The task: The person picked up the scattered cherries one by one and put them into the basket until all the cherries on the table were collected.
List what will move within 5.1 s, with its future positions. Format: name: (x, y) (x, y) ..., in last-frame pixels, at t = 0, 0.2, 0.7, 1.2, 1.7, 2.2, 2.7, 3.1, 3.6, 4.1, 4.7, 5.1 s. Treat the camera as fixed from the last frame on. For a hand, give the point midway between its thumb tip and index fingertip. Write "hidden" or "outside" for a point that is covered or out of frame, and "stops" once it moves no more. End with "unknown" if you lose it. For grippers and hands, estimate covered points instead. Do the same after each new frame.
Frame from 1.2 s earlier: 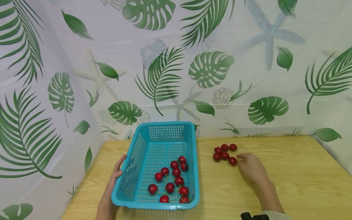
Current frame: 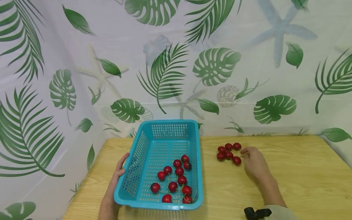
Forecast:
red cherry: (237, 146) (237, 146) (237, 147) (242, 152) (242, 159) (244, 156) (234, 146) (201, 152) (166, 187) (168, 190) (170, 194) (176, 199)
right hand: (243, 151) (241, 148) (241, 148) (244, 150) (247, 153) (249, 148) (240, 140) (207, 146) (175, 178) (173, 180) (176, 181) (180, 185)

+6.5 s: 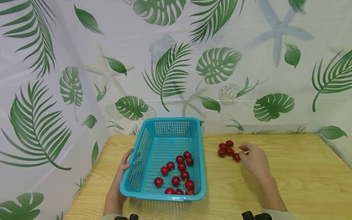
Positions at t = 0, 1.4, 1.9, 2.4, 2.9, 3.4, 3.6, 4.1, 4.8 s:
red cherry: (237, 157) (236, 154) (236, 148) (227, 139) (205, 137) (180, 142) (172, 150) (170, 157) (172, 156)
right hand: (239, 148) (233, 156) (232, 151) (227, 143) (207, 144) (187, 150) (185, 152) (181, 154) (182, 158)

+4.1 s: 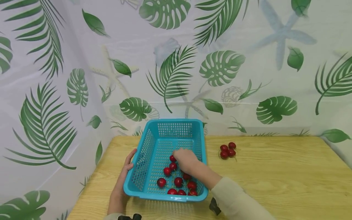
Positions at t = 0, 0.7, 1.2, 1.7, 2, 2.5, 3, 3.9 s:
right hand: (183, 155) (184, 159) (184, 160) (180, 151) (187, 136) (223, 136) (239, 148) (239, 149)

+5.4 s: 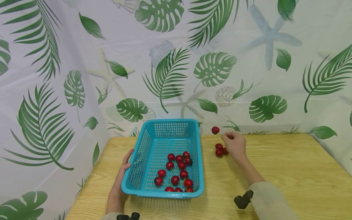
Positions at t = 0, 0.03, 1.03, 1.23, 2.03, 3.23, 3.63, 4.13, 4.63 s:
red cherry: (215, 130) (214, 130) (180, 141) (174, 146) (166, 163) (168, 177) stops
right hand: (225, 134) (224, 133) (192, 140) (187, 145) (181, 159) (183, 164) (181, 163) (178, 160) (181, 141)

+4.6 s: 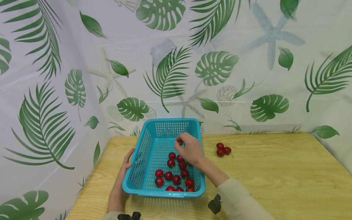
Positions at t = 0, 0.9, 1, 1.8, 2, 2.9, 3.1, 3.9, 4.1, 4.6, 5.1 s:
red cherry: (227, 150) (227, 150) (227, 150) (227, 150) (227, 150) (228, 142) (224, 138) (187, 140) (177, 150) (171, 164) (172, 169)
right hand: (182, 140) (228, 138) (233, 139) (235, 151) (234, 152) (233, 146) (230, 142) (198, 143) (190, 150) (186, 161) (186, 165)

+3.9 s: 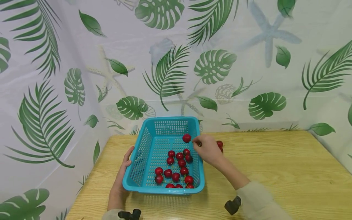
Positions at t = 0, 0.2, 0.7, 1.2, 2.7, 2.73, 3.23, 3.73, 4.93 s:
red cherry: (186, 138) (176, 148) (170, 162) (171, 167) stops
red cherry: (219, 144) (219, 144) (219, 144) (219, 144) hidden hidden hidden hidden (215, 133)
right hand: (197, 141) (189, 148) (185, 159) (185, 163) (213, 136) (215, 138) (216, 146) (218, 144) (225, 133)

